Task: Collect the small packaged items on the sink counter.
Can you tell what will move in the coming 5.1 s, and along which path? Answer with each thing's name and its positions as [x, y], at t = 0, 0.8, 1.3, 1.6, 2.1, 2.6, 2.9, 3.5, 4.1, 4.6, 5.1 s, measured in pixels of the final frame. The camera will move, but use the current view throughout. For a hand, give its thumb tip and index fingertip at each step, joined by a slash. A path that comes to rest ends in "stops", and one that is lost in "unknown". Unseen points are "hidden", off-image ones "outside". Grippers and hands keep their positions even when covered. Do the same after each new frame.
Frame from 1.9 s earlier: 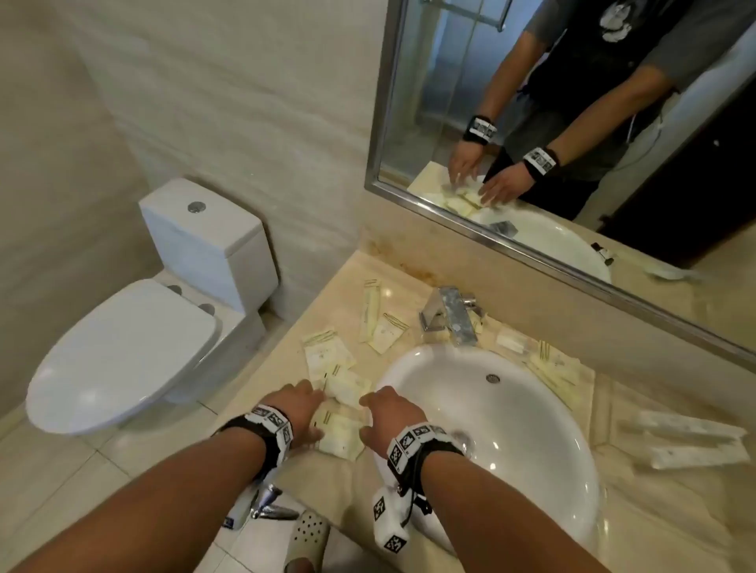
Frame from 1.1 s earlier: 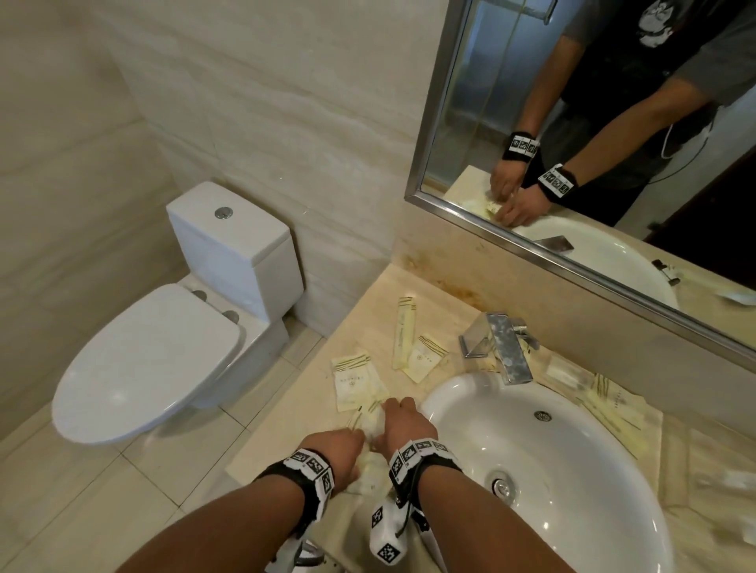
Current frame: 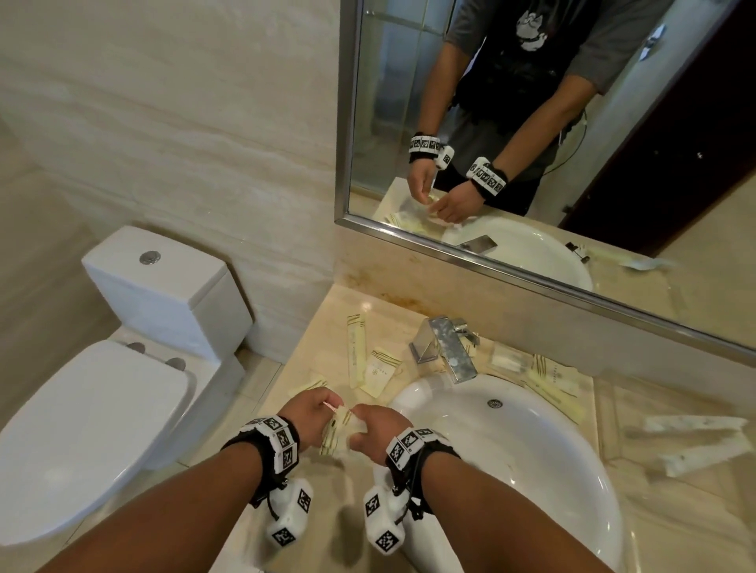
stack of pale yellow sachets: [338, 431] [342, 409] [328, 410] [332, 398] [361, 375] [385, 369] [446, 383] [626, 461] [736, 543] outside outside
small pale yellow sachet: [379, 373] [385, 360] [384, 367] [382, 393] [375, 359] hidden hidden hidden hidden hidden hidden
left hand: [329, 409]/[340, 412] [323, 401]/[325, 396] [313, 402]/[311, 395] [315, 394]/[315, 384] [351, 386]/[361, 364] [374, 380]/[376, 350] [463, 406]/[460, 363] [635, 433]/[612, 439] [722, 560]/[730, 486] outside/[739, 500] outside/[740, 528]
right hand: [349, 438]/[350, 414] [375, 386]/[374, 366] [384, 382]/[381, 384] [391, 390]/[392, 359] [366, 371]/[383, 347] [376, 393]/[392, 362] [427, 402]/[449, 379] [609, 473]/[619, 424] outside/[721, 508] outside outside

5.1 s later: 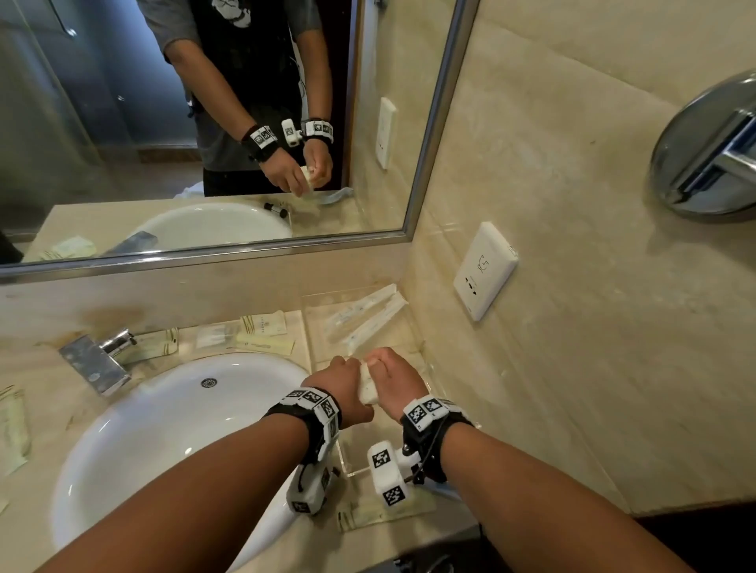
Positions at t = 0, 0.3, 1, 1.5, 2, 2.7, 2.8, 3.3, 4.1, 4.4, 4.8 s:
stack of pale yellow sachets: [367, 385] [368, 373] [368, 401] [363, 403] [358, 399] [354, 396] [354, 395] [351, 389] [352, 390] [345, 402] hidden
left hand: [374, 408]/[359, 367] [371, 402]/[353, 365] [369, 432]/[353, 395] [344, 417]/[347, 385] [342, 446]/[356, 421] [341, 444]/[349, 420] [338, 447]/[348, 422] [342, 450]/[350, 415] [339, 453]/[351, 411] [315, 421]/[320, 398] [242, 405]/[247, 380]
right hand: [373, 359]/[365, 359] [359, 379]/[359, 350] [368, 404]/[367, 391] [381, 405]/[377, 407] [364, 402]/[373, 389] [370, 418]/[365, 402] [372, 418]/[365, 396] [360, 439]/[351, 400] [366, 439]/[354, 403] [352, 420]/[345, 385] [302, 396]/[293, 369]

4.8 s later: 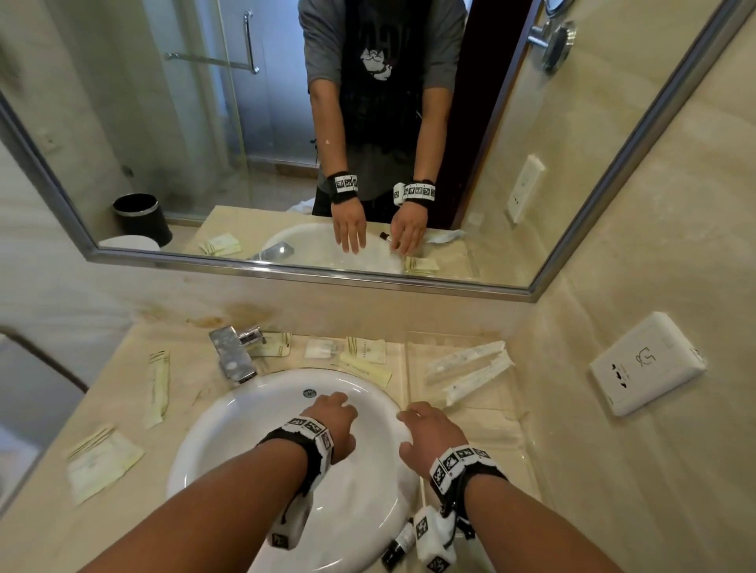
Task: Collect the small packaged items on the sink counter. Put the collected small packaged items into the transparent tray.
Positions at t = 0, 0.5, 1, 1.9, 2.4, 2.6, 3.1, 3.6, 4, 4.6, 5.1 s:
striped pale yellow sachet: [365, 350] [365, 350] [359, 347] [360, 352] [340, 344] [336, 346] [321, 358] [304, 383] [289, 383] [307, 387] [309, 360]
pale yellow sachet: [272, 345] [272, 345] [272, 345] [272, 345] [272, 345] [272, 345] [272, 345] [275, 344] [276, 348] [306, 341] [306, 348]
left hand: [349, 432]/[355, 406] [326, 389]/[327, 372] [315, 355]/[320, 340] [311, 358]/[317, 344] [316, 350]/[321, 348] [317, 340]/[321, 342] [322, 364]/[311, 363] [297, 382]/[289, 370] [288, 383]/[284, 375] [289, 372]/[289, 370] [295, 346]/[294, 341]
right hand: [406, 441]/[398, 409] [374, 394]/[372, 371] [373, 363]/[365, 344] [377, 353]/[374, 342] [339, 339]/[333, 339] [333, 347]/[328, 344] [319, 366]/[323, 365] [280, 350]/[282, 364] [281, 364]/[289, 366] [326, 346]/[327, 352] [324, 356]/[312, 348]

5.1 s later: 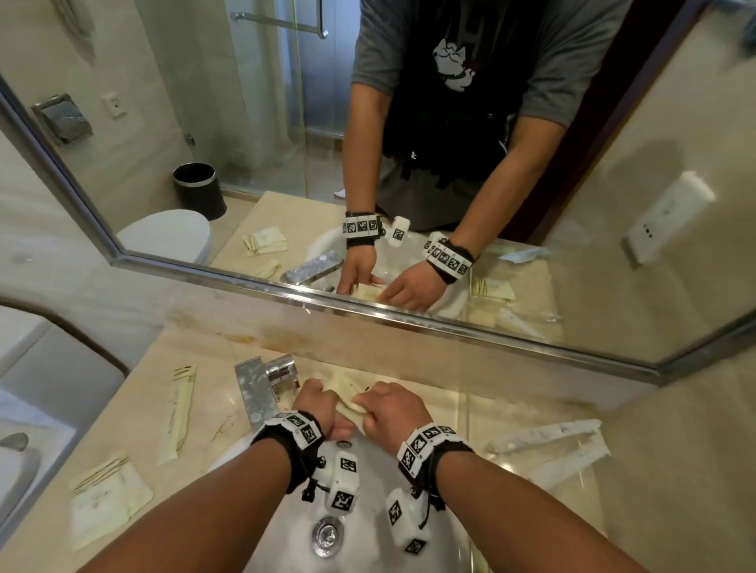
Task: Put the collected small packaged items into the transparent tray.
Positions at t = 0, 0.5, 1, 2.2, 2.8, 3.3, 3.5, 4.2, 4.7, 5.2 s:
stack of pale yellow sachets: hidden hidden hidden outside outside [523, 572] [518, 570] [517, 565] [518, 571] outside
striped pale yellow sachet: [348, 410] [356, 394] [385, 417] [506, 568] outside outside outside outside outside outside
small clear packet with white contents: hidden [354, 374] hidden hidden outside outside outside outside outside outside
pale yellow sachet: [346, 392] [357, 397] [385, 415] hidden hidden hidden hidden hidden hidden hidden
left hand: [333, 396]/[333, 385] [338, 401]/[340, 394] [375, 443]/[376, 431] outside outside/[509, 557] outside outside outside outside outside/[444, 535]
right hand: [367, 414]/[353, 399] [367, 406]/[386, 375] [398, 448]/[408, 385] [517, 557]/[516, 545] outside/[627, 572] outside/[605, 566] outside/[603, 557] outside outside outside/[507, 549]

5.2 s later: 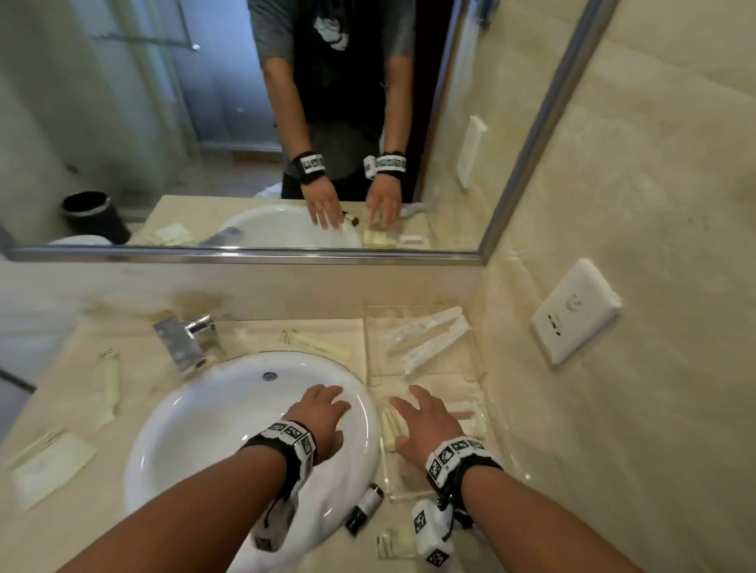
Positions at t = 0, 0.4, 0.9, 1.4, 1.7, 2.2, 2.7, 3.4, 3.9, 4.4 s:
wide pale yellow sachet: [50, 467] [50, 467] [50, 467] [50, 467] [55, 467] [58, 471] [104, 447] [284, 420] [409, 419] [442, 442]
left hand: [340, 430]/[347, 399] [205, 452]/[211, 417] outside outside outside/[1, 478] outside [71, 456]/[86, 420] [269, 434]/[256, 422] [399, 425]/[384, 416] [435, 443]/[431, 427]
right hand: [401, 438]/[392, 394] [255, 446]/[238, 404] [104, 512]/[79, 477] [72, 497]/[54, 465] [36, 487]/[59, 444] [53, 478]/[64, 452] [101, 457]/[79, 434] [293, 429]/[267, 419] [400, 420]/[420, 404] [459, 440]/[456, 428]

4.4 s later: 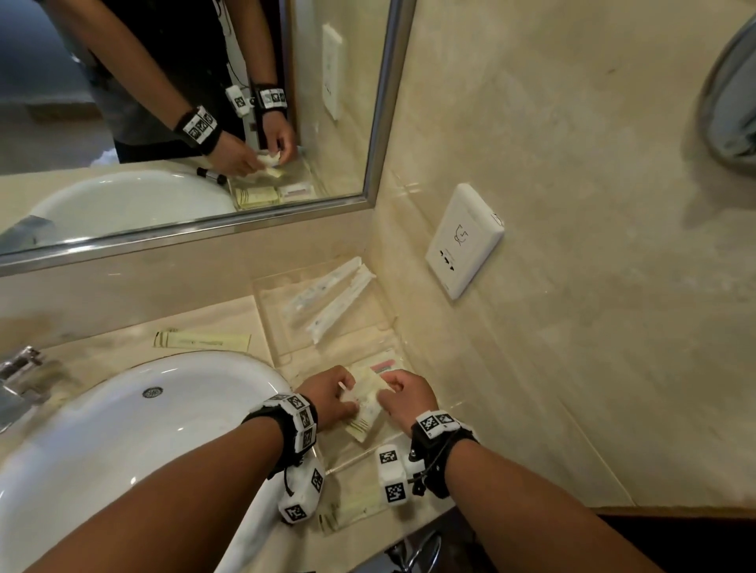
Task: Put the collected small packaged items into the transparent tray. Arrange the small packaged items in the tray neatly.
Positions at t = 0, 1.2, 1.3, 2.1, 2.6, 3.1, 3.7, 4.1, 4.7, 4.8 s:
wide pale yellow sachet: [365, 402] [379, 360] [379, 360] [379, 359] [380, 360] [376, 366] stops
clear packet with blue item: [426, 464] [426, 464] [426, 464] [426, 464] [426, 464] [426, 464] [426, 464] [426, 464] [409, 463] [408, 462]
left hand: [357, 407]/[350, 394] [374, 410]/[384, 390] [372, 407]/[381, 390] [363, 403]/[381, 384] [363, 405]/[382, 384] [354, 384]/[362, 369] [305, 419]/[314, 403] [308, 453]/[313, 438] [311, 485]/[292, 486] [313, 484]/[296, 486]
right hand: [380, 396]/[375, 385] [395, 365]/[393, 359] [393, 367]/[398, 355] [385, 395]/[388, 363] [382, 397]/[387, 367] [401, 406]/[396, 367] [378, 480]/[366, 464] [397, 487]/[388, 471] [424, 469]/[428, 449] [422, 466]/[427, 448]

